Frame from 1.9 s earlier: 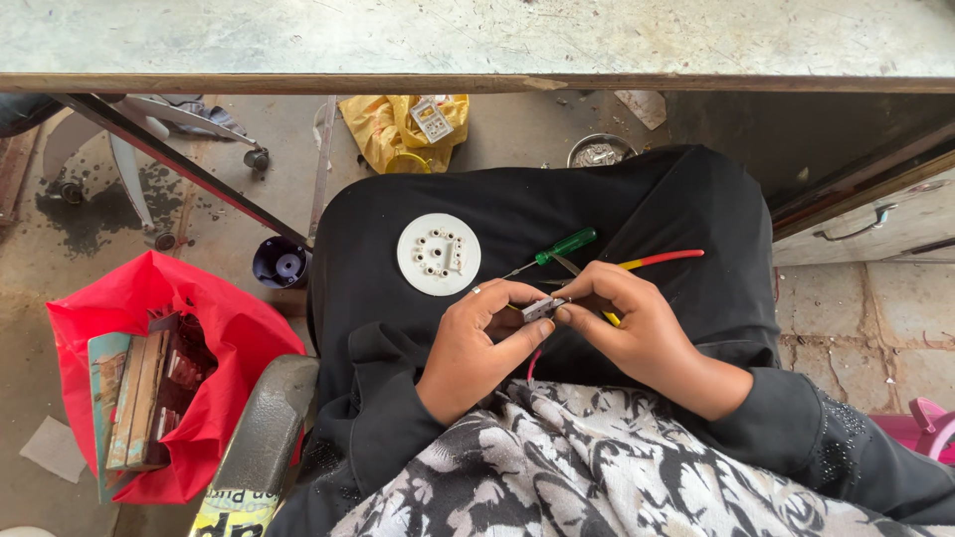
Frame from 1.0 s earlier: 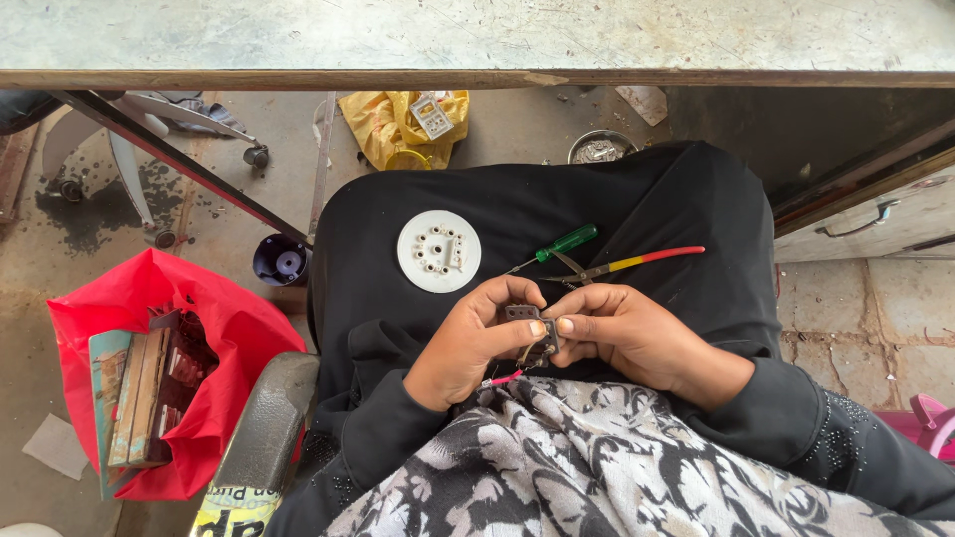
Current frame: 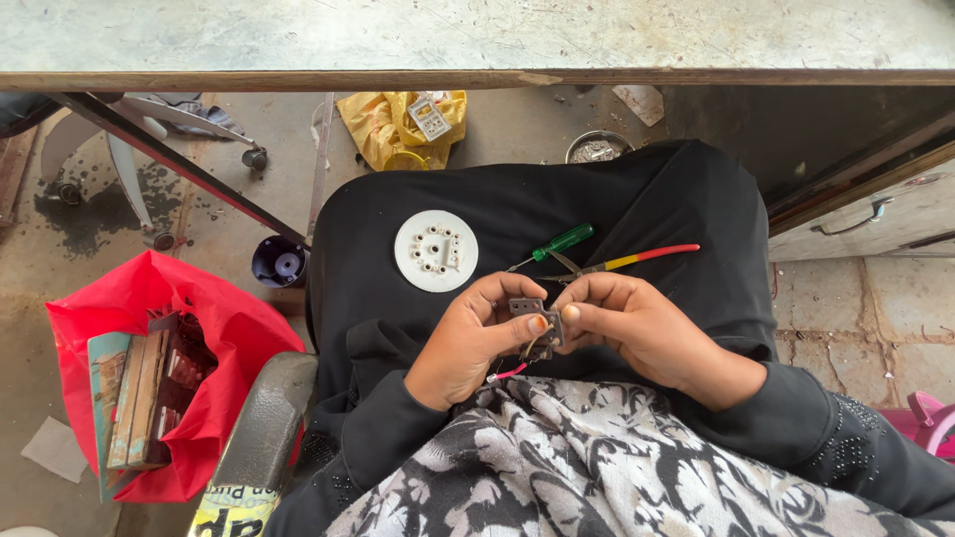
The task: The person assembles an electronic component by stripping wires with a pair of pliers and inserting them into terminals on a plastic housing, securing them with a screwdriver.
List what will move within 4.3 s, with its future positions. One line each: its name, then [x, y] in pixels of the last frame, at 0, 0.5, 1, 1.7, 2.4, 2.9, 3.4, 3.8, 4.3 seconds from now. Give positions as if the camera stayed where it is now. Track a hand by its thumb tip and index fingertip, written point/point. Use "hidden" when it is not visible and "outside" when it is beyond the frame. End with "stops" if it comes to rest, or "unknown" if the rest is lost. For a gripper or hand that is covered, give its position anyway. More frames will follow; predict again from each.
grey switch housing with terminals: [534, 319] [523, 310] [520, 299] [496, 285] [480, 289] [473, 284] [471, 276] [463, 287] [475, 299]
pliers with red and yellow handles: [600, 268] [600, 268] [590, 287] [632, 268] [544, 358] [552, 336] [572, 323] [565, 337] [552, 338]
short pale yellow wire: [531, 345] [528, 321] [524, 299] hidden hidden hidden [471, 280] [475, 291] [480, 307]
short pink wire: [509, 373] [521, 360] [517, 342] [482, 331] hidden hidden [471, 324] [462, 345] [467, 362]
left hand: [536, 322]/[539, 295] [540, 324]/[549, 292] [499, 281]/[531, 265] [501, 295]/[502, 243] [510, 312]/[502, 231] [504, 300]/[489, 238] [445, 261]/[463, 226] [467, 271]/[468, 222] [429, 257]/[500, 235]
right hand: [570, 311]/[557, 316] [561, 322]/[554, 311] [605, 331]/[610, 244] [643, 296]/[643, 246] [597, 400]/[529, 342] [581, 344]/[526, 346] [615, 379]/[545, 330] [616, 390]/[540, 354] [598, 391]/[524, 356]

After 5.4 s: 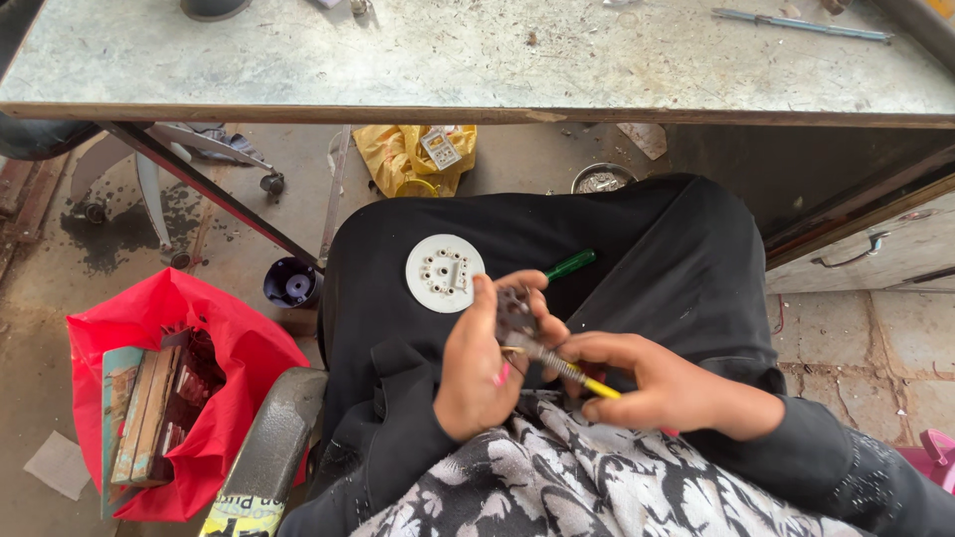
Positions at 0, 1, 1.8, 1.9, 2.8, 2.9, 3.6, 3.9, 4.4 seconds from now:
grey switch housing with terminals: [515, 312] [499, 302] [547, 326] [546, 327] [552, 334] [550, 375] [516, 318] [521, 318] [549, 318]
pliers with red and yellow handles: [575, 374] [631, 315] [655, 313] stops
short pale yellow wire: [512, 349] [523, 336] [536, 373] [536, 374] [513, 382] [500, 424] [515, 380] [518, 369] [561, 368]
short pink wire: [503, 373] [499, 352] [519, 367] [519, 369] [502, 380] [503, 377] [504, 368] [512, 369] [529, 369]
left hand: [471, 277]/[536, 282] [505, 303]/[512, 270] [547, 329]/[551, 302] [548, 329]/[551, 302] [542, 342]/[566, 319] [536, 382]/[566, 349] [513, 332]/[511, 311] [513, 332]/[510, 310] [551, 337]/[554, 303]
right hand: [586, 410]/[556, 379] [630, 338]/[640, 275] [578, 327]/[563, 324] [583, 327]/[562, 323] [591, 329]/[583, 322] [606, 311]/[601, 304] [560, 333]/[558, 321] [570, 338]/[559, 326] [584, 335]/[567, 329]

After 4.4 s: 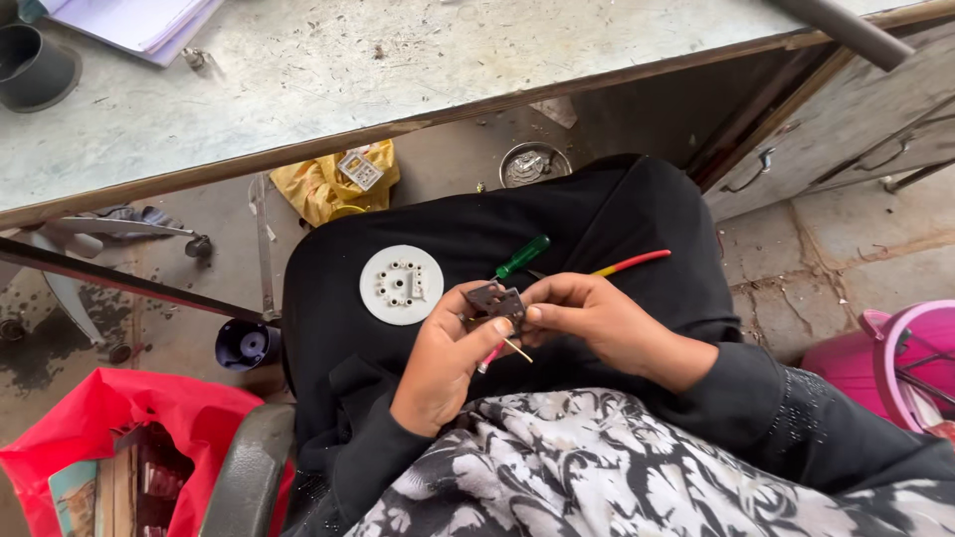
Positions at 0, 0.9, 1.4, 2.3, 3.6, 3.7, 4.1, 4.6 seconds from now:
grey switch housing with terminals: [495, 304] [421, 298] [325, 342] [362, 337] [369, 335] [371, 332] [370, 330] [414, 322]
pliers with red and yellow handles: [604, 273] [528, 299] [500, 263] [441, 311] [438, 314] [439, 311] [498, 259] [511, 244]
short pale yellow wire: [518, 349] [451, 341] [371, 361] [400, 359] [414, 355] [414, 351] [414, 345] [458, 354]
short pink wire: [488, 358] [433, 356] [364, 384] [389, 384] [409, 375] [408, 371] [408, 367] [447, 372]
left hand: [500, 322]/[498, 289] [431, 314]/[430, 280] [332, 327]/[334, 308] [320, 325]/[360, 296] [321, 329]/[363, 281] [324, 326]/[358, 279] [317, 315]/[361, 276] [437, 329]/[418, 284]
right hand: [532, 312]/[516, 310] [531, 331]/[516, 294] [542, 298]/[509, 226] [477, 331]/[440, 287] [475, 341]/[440, 297] [473, 340]/[440, 295] [513, 286]/[496, 244] [452, 322]/[437, 312]

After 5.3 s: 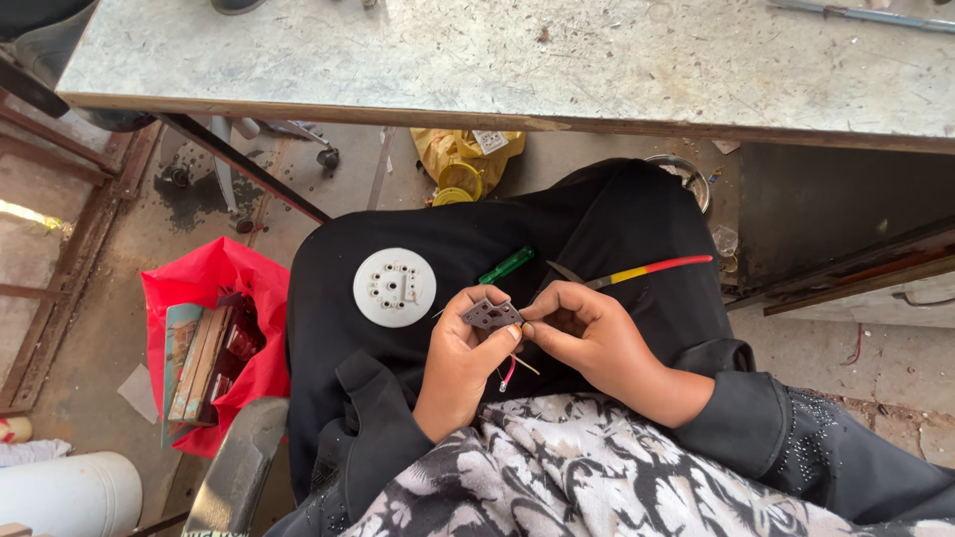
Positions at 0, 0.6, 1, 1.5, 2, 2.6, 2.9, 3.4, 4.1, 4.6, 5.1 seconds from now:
grey switch housing with terminals: [491, 316] [503, 320] [499, 322] [502, 330] [499, 312] [464, 256] [461, 258] [472, 261] [479, 270] [485, 275] [488, 275]
short pale yellow wire: [525, 364] [534, 368] [527, 370] [530, 381] [532, 369] [493, 311] [511, 301] [521, 316] [533, 335] stops
short pink wire: [507, 373] [518, 379] [511, 376] [512, 386] [515, 376] [475, 322] [487, 306] [505, 295] [510, 294] hidden hidden
left hand: [514, 329]/[507, 302] [522, 333]/[516, 305] [517, 334]/[513, 308] [522, 342]/[519, 315] [512, 318]/[509, 294] [463, 265]/[472, 233] [455, 258]/[459, 230] [481, 273]/[482, 232] [491, 281]/[492, 242] [495, 285]/[499, 246] [499, 284]/[503, 250]
right hand: [533, 329]/[527, 322] [540, 331]/[528, 319] [542, 339]/[527, 322] [544, 343]/[532, 334] [539, 323]/[524, 312] [524, 294]/[520, 283] [524, 301]/[514, 283] [526, 292]/[523, 286] [511, 302]/[523, 277] [537, 298]/[539, 294] [537, 305]/[535, 302]

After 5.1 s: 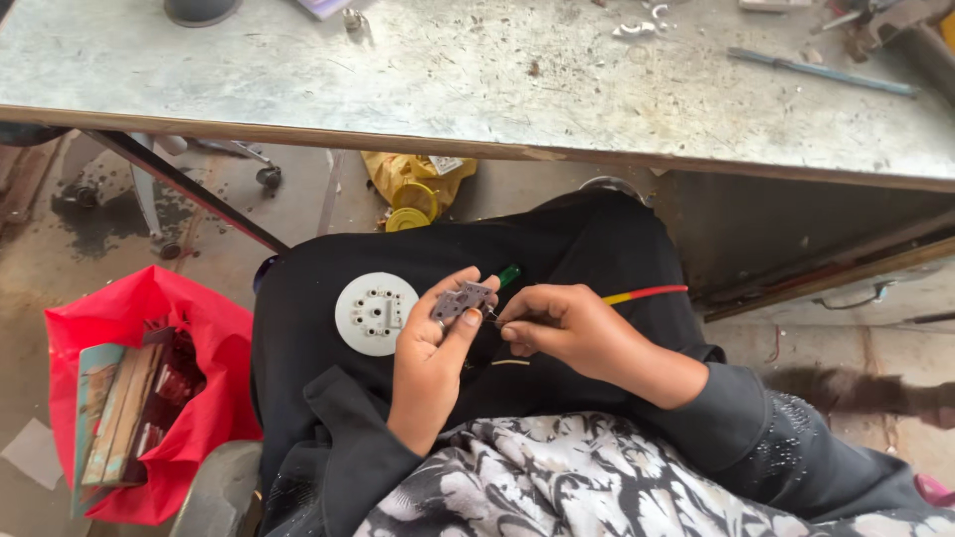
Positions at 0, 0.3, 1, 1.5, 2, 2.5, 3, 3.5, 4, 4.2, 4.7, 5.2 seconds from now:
grey switch housing with terminals: [461, 301] [462, 300] [467, 301] [492, 293] [467, 316] [453, 310] [463, 315] [489, 313] [527, 334] [534, 344] [521, 329] [522, 319]
short pink wire: hidden hidden hidden hidden hidden [500, 283] [525, 305] [550, 326] [574, 347] hidden hidden hidden
left hand: [474, 311]/[476, 275] [473, 311]/[472, 275] [473, 318]/[465, 273] [487, 322]/[490, 289] [479, 332]/[492, 297] [467, 316]/[484, 288] [482, 326]/[492, 294] [502, 337]/[505, 294] [530, 354]/[534, 299] [537, 366]/[549, 300] [536, 350]/[543, 308] [523, 338]/[530, 313]
right hand: [511, 330]/[507, 326] [510, 332]/[508, 339] [517, 337]/[497, 312] [532, 329]/[512, 310] [528, 353]/[497, 321] [510, 341]/[496, 322] [509, 343]/[498, 318] [522, 336]/[518, 321] [549, 319]/[540, 328] [551, 339]/[545, 346] [559, 349]/[566, 336] [558, 363]/[564, 350]

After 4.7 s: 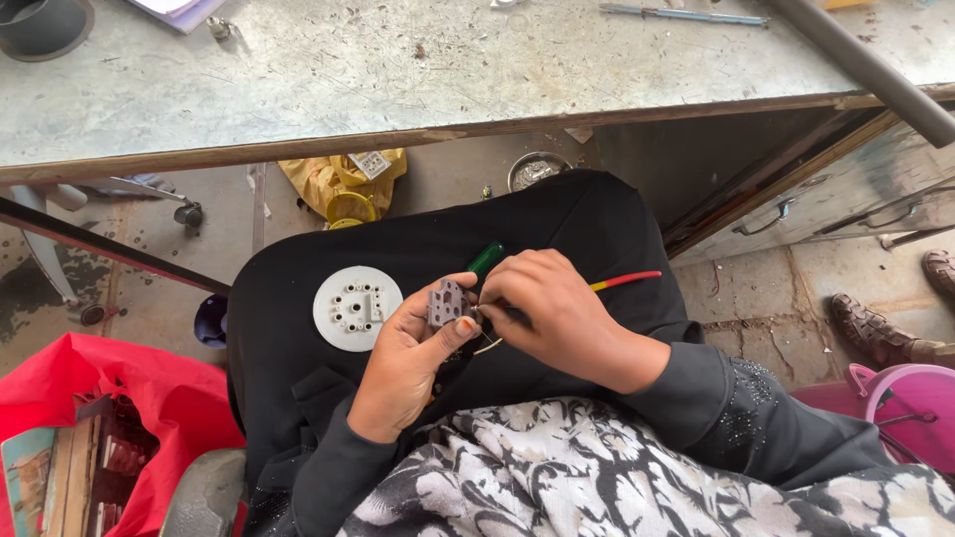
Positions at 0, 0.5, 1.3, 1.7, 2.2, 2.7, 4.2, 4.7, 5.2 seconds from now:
grey switch housing with terminals: [448, 304] [447, 295] [440, 304] [446, 311] [441, 306] [448, 311] [452, 300] [416, 293] [439, 321]
pliers with red and yellow handles: [600, 286] [600, 286] [600, 286] [600, 286] [600, 286] [600, 286] [600, 286] [600, 286] [555, 330]
left hand: [466, 322]/[468, 281] [453, 314]/[459, 288] [460, 322]/[464, 286] [466, 329]/[465, 286] [460, 322]/[463, 284] [465, 325]/[466, 281] [462, 319]/[472, 280] [431, 309]/[431, 251] [452, 341]/[455, 286]
right hand: [487, 317]/[489, 302] [486, 330]/[487, 315] [481, 323]/[478, 312] [488, 307]/[491, 299] [500, 325]/[485, 306] [501, 315]/[496, 305] [511, 331]/[510, 317] [515, 320]/[503, 312] [589, 364]/[583, 289]

